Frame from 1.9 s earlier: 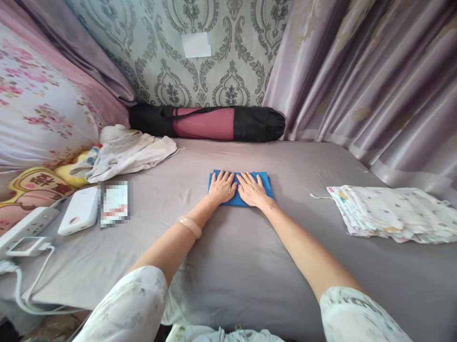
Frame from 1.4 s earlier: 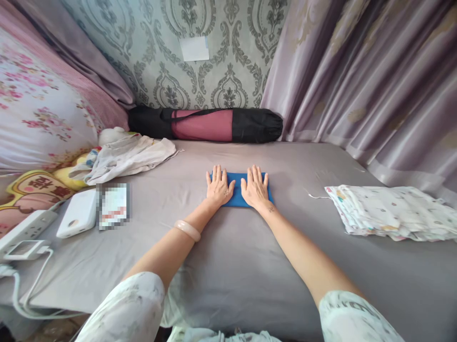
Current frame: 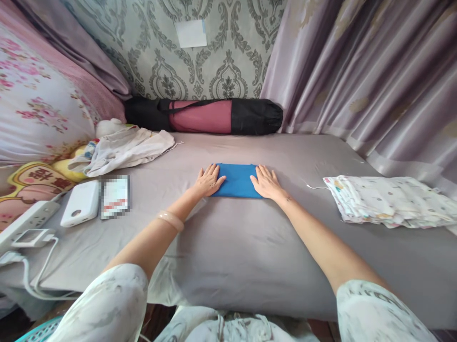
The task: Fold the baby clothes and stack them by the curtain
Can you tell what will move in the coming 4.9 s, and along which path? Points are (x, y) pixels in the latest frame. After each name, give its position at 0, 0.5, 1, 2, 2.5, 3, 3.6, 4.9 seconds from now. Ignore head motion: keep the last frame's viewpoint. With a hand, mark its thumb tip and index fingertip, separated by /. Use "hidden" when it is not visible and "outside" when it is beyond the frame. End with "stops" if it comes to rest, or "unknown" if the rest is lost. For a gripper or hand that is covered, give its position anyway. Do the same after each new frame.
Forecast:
left hand: (225, 176)/(219, 167) (237, 187)/(232, 176) (235, 176)/(235, 166) (231, 174)/(230, 167) (227, 173)/(222, 164) (232, 176)/(225, 167) (233, 177)/(229, 170) (221, 164)/(221, 163)
right hand: (252, 176)/(257, 168) (242, 183)/(246, 173) (241, 176)/(241, 166) (234, 178)/(234, 168) (248, 173)/(253, 165) (247, 175)/(251, 165) (247, 177)/(247, 171) (259, 164)/(255, 160)

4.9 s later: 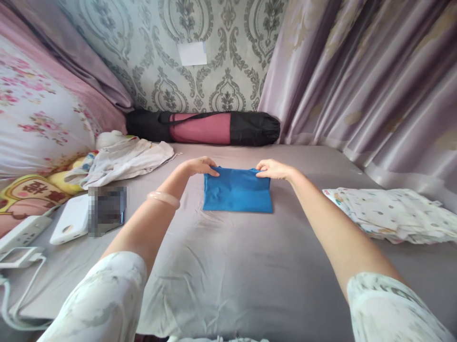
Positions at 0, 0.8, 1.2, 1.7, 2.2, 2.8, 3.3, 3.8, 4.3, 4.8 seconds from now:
left hand: (219, 176)/(219, 175) (208, 191)/(217, 192) (193, 207)/(207, 200) (124, 214)/(123, 210) (135, 196)/(136, 198) (223, 178)/(225, 172) (233, 189)/(227, 178) (231, 176)/(232, 169) (231, 177)/(231, 170) (228, 179)/(225, 171)
right hand: (257, 176)/(254, 172) (262, 197)/(250, 196) (265, 205)/(253, 201) (263, 206)/(253, 202) (260, 199)/(251, 195) (238, 178)/(239, 170) (238, 186)/(239, 177) (236, 178)/(235, 169) (236, 179)/(236, 171) (231, 181)/(231, 172)

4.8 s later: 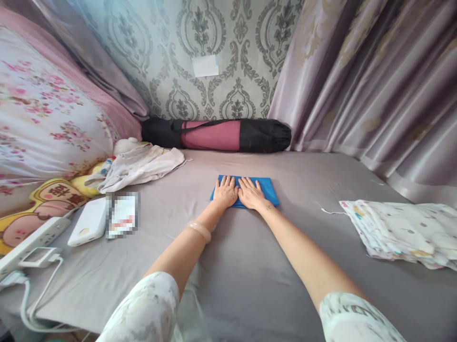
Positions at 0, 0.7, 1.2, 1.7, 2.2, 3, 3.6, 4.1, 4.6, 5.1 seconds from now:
blue baby garment: (244, 192) (244, 192) (244, 192) (244, 192) (244, 192) (245, 192) (242, 193) (240, 195) (250, 196) (328, 206)
left hand: (237, 187)/(234, 178) (235, 186)/(229, 177) (228, 183)/(223, 176) (228, 184)/(222, 178) (241, 199)/(237, 189) (215, 183)/(209, 187) (223, 187)/(217, 188) (220, 183)/(215, 185) (248, 177)/(233, 179) (302, 187)/(294, 189)
right hand: (240, 189)/(240, 180) (251, 187)/(252, 178) (257, 184)/(261, 176) (258, 186)/(262, 179) (247, 199)/(248, 189) (275, 185)/(276, 191) (267, 189)/(271, 189) (267, 189)/(268, 191) (274, 191)/(279, 193) (362, 197)/(365, 200)

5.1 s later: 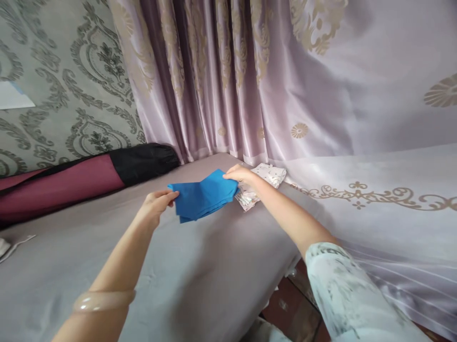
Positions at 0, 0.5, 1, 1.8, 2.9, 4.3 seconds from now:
blue baby garment: (203, 198) (247, 177) (254, 174) (249, 178) stops
right hand: (222, 179)/(225, 180) (262, 162)/(262, 162) (269, 157)/(271, 160) (262, 169)/(266, 166) (255, 170)/(258, 167) (189, 207)/(183, 200)

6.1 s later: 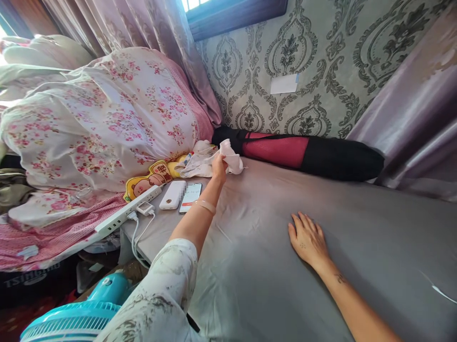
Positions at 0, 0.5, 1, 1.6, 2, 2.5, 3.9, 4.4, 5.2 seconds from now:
white long-sleeved baby shirt: (228, 159) (276, 187) (301, 214) (309, 215) (339, 217) (369, 246) (353, 230) (313, 244) (333, 177)
left hand: (224, 156)/(225, 156) (268, 172)/(273, 172) unknown
right hand: (292, 225)/(292, 216) (294, 224)/(292, 215) (317, 217)/(309, 206) (319, 213)/(312, 212) (421, 206)/(424, 208) (451, 227)/(447, 225) outside (376, 210)/(378, 212) (415, 148)/(398, 152)

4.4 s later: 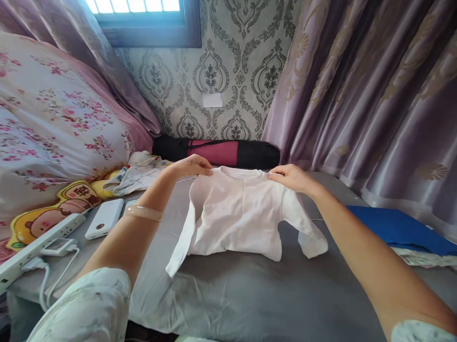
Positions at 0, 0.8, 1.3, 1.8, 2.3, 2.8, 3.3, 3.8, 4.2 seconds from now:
white long-sleeved baby shirt: (241, 211) (247, 164) (244, 168) (246, 174) (242, 181) (239, 238) (240, 247) (237, 225) (237, 225)
left hand: (214, 174)/(212, 169) (218, 137)/(218, 140) (217, 136)/(218, 138) (214, 140)/(216, 140) (197, 145)/(200, 144) (215, 162)/(214, 165) (216, 194)/(219, 192) (215, 185)/(219, 184) (217, 180)/(219, 181)
right hand: (265, 177)/(269, 179) (277, 141)/(273, 144) (277, 141)/(274, 143) (274, 144)/(271, 146) (279, 159)/(277, 163) (276, 171)/(281, 174) (262, 196)/(262, 198) (260, 190)/(261, 191) (258, 185)/(259, 186)

